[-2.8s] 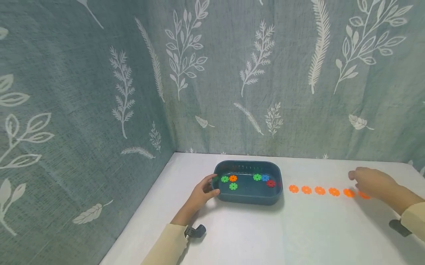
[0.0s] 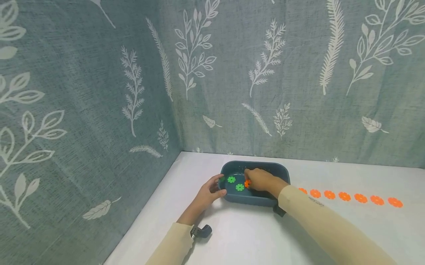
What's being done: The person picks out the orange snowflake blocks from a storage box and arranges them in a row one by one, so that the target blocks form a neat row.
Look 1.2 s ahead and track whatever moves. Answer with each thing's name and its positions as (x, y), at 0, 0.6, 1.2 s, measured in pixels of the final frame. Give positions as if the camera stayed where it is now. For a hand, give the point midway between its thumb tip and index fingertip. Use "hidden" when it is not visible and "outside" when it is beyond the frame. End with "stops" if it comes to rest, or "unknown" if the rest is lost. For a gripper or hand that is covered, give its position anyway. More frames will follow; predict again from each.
orange snowflake block: (248, 183) (256, 178) hidden

